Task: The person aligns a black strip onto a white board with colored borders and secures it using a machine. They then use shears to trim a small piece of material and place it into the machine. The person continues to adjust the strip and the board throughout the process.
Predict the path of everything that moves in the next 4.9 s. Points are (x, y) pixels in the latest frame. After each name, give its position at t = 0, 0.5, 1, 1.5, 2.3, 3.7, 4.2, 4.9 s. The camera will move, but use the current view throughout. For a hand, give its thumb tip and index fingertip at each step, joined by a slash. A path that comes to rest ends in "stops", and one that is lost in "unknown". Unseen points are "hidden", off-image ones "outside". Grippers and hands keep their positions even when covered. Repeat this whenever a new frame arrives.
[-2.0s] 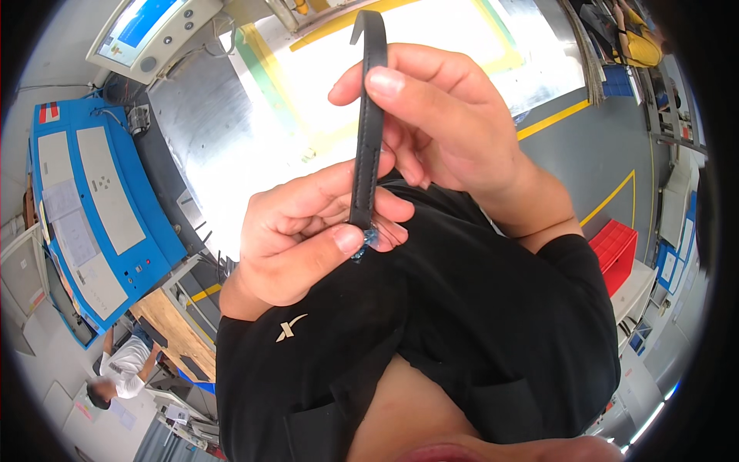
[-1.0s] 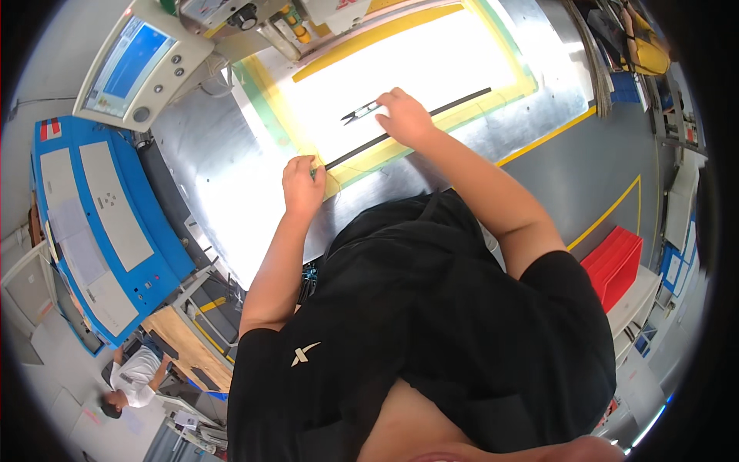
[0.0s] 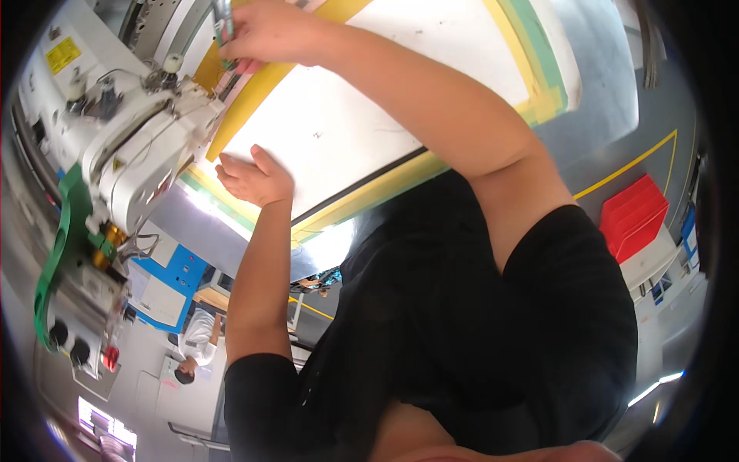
green and black thread snips: (224, 28) (203, 59) (202, 63) (196, 68) (190, 74) (196, 79) (192, 91) (221, 82)
left hand: (256, 146)/(218, 157) (258, 157)/(222, 167) (259, 159)/(223, 166) (264, 161)/(228, 166) (265, 161)/(231, 165) (261, 172)/(241, 168) (266, 178)/(246, 172) (275, 172)/(233, 167)
right hand: (220, 58)/(230, 54) (207, 79)/(219, 75) (209, 82)/(221, 78) (211, 87)/(218, 85) (210, 92)/(211, 83) (226, 85)/(220, 78) (223, 94)/(214, 85) (230, 90)/(215, 84)

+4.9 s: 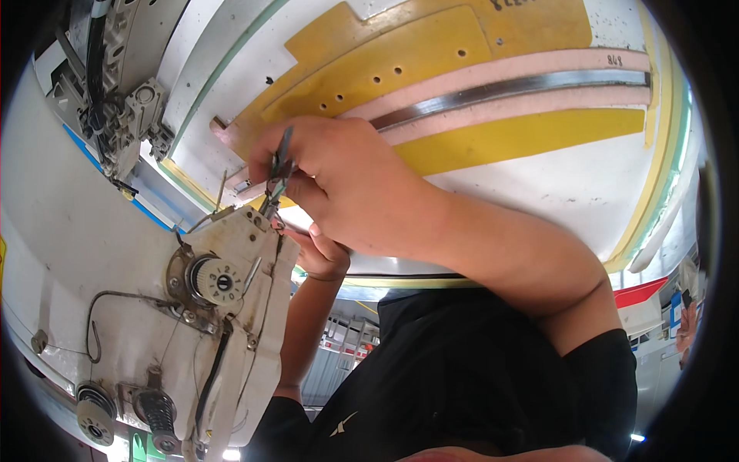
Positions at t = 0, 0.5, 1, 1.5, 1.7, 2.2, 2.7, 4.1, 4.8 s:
left hand: (323, 227)/(274, 213) (318, 228)/(273, 212) (321, 223)/(279, 208) (309, 216)/(266, 210) (288, 211)/(249, 208) (281, 193)/(244, 191) (291, 183)/(253, 183) (329, 206)/(287, 198) (330, 206)/(287, 198)
right hand: (292, 184)/(267, 170) (289, 201)/(273, 186) (269, 192)/(291, 181) (258, 204)/(259, 185) (252, 193)/(258, 182) (247, 169)/(250, 160) (265, 99)/(269, 83) (285, 150)/(287, 106) (289, 151)/(291, 99)

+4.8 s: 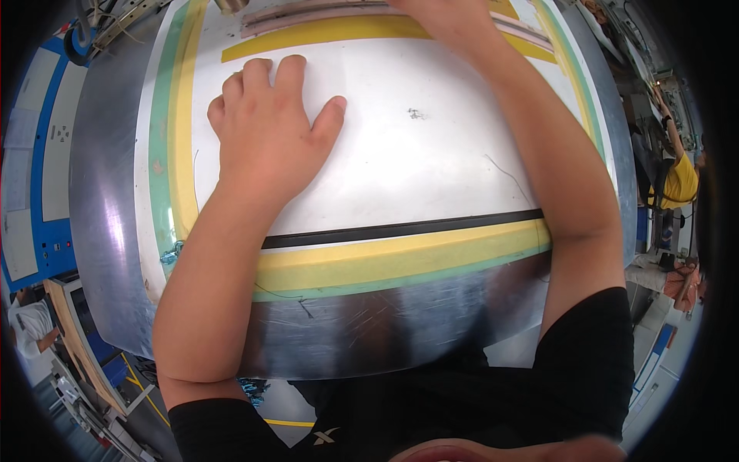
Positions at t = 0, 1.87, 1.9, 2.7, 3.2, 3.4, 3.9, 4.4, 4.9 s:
left hand: (325, 104)/(292, 66) (319, 74)/(307, 70) (317, 73)/(308, 71) (248, 64)/(261, 76) (249, 62)/(258, 75) (254, 63)/(260, 75) stops
right hand: outside (343, 78)/(359, 69) (336, 82)/(354, 71) (311, 23)/(319, 20) (314, 20)/(324, 15) (310, 21)/(319, 17) (313, 23)/(326, 16) (307, 24)/(321, 18) (314, 24)/(320, 19)

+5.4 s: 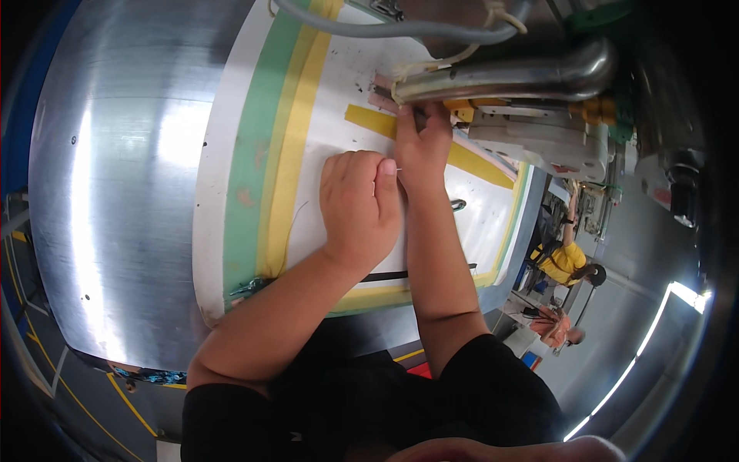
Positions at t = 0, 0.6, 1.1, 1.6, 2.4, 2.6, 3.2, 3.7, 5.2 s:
green and black thread snips: (457, 206) (457, 206) (457, 206) (457, 206) (432, 129) (430, 123) (428, 113) (442, 120) (457, 240)
left hand: (387, 163)/(384, 169) (389, 163)/(385, 170) (387, 162)/(382, 168) (391, 178)/(389, 174) (357, 114)/(347, 98) (353, 107)/(342, 95) (353, 103)/(350, 84) (359, 103)/(358, 81) (351, 224)/(347, 215)
right hand: (399, 107)/(407, 100) (402, 104)/(407, 95) (412, 107)/(418, 98) (445, 213)/(446, 193) (384, 128)/(395, 120) (382, 122)/(392, 116) (373, 112)/(387, 111) (388, 109)/(395, 114) (410, 233)/(410, 234)

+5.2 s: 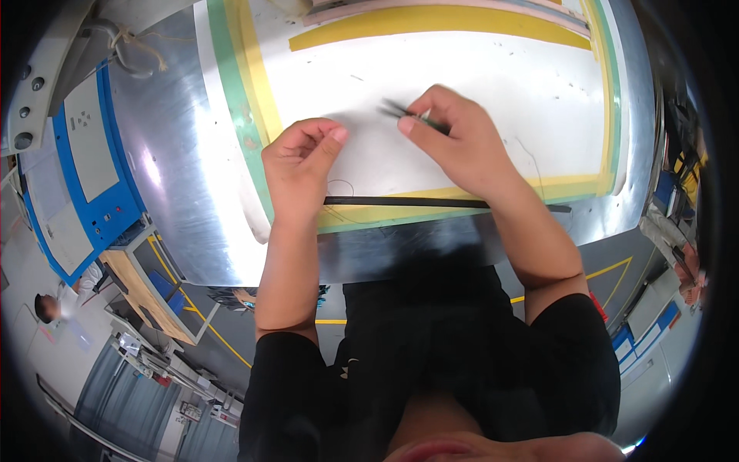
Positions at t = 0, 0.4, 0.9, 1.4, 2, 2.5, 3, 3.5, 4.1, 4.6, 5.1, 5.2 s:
green and black thread snips: (416, 117) (379, 86) (400, 102) (408, 126) (425, 139) (415, 152) (428, 142) (423, 125) (389, 107) stops
left hand: (343, 133)/(338, 126) (335, 122)/(330, 115) (343, 113)/(338, 105) (354, 122)/(363, 113) (346, 122)/(349, 116) (343, 126)/(348, 120) (346, 127)/(349, 120) (355, 132)/(355, 130) (366, 133)/(359, 141) stops
right hand: (403, 124)/(418, 126) (379, 95)/(397, 90) (390, 109)/(409, 102) (398, 140)/(412, 121) (406, 155)/(420, 119) (410, 161)/(425, 137) (420, 154)/(436, 125) (423, 138)/(431, 120) (356, 69)/(362, 22) (346, 54)/(353, 10) (351, 45)/(356, 8) (357, 42)/(361, 6)

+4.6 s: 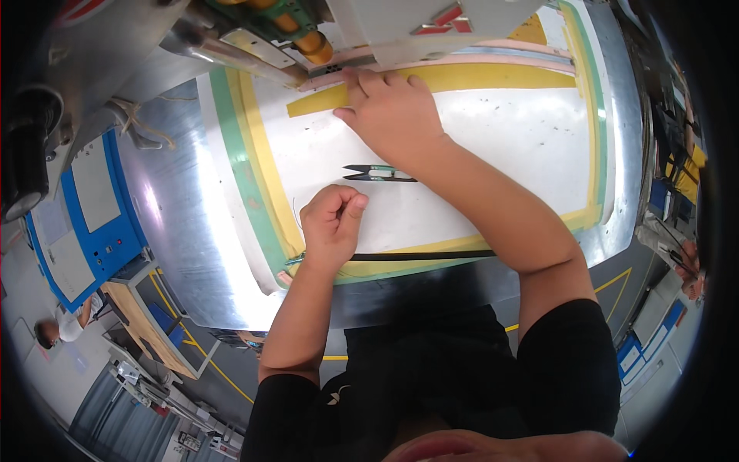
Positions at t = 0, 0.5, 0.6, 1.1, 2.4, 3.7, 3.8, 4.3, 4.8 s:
left hand: (362, 194)/(355, 202) (362, 194)/(356, 201) (363, 193)/(357, 201) (361, 194)/(353, 202) (348, 190)/(343, 199) (382, 174)/(376, 180) (391, 173)/(383, 181) (398, 181)/(391, 186) (398, 167)/(391, 171)
right hand: (341, 117)/(347, 72) (346, 107)/(350, 69) (352, 104)/(354, 66) (338, 115)/(334, 81) (428, 88)/(444, 64) (486, 199)/(495, 188) (475, 263)/(482, 259) (432, 319)/(447, 312) unknown

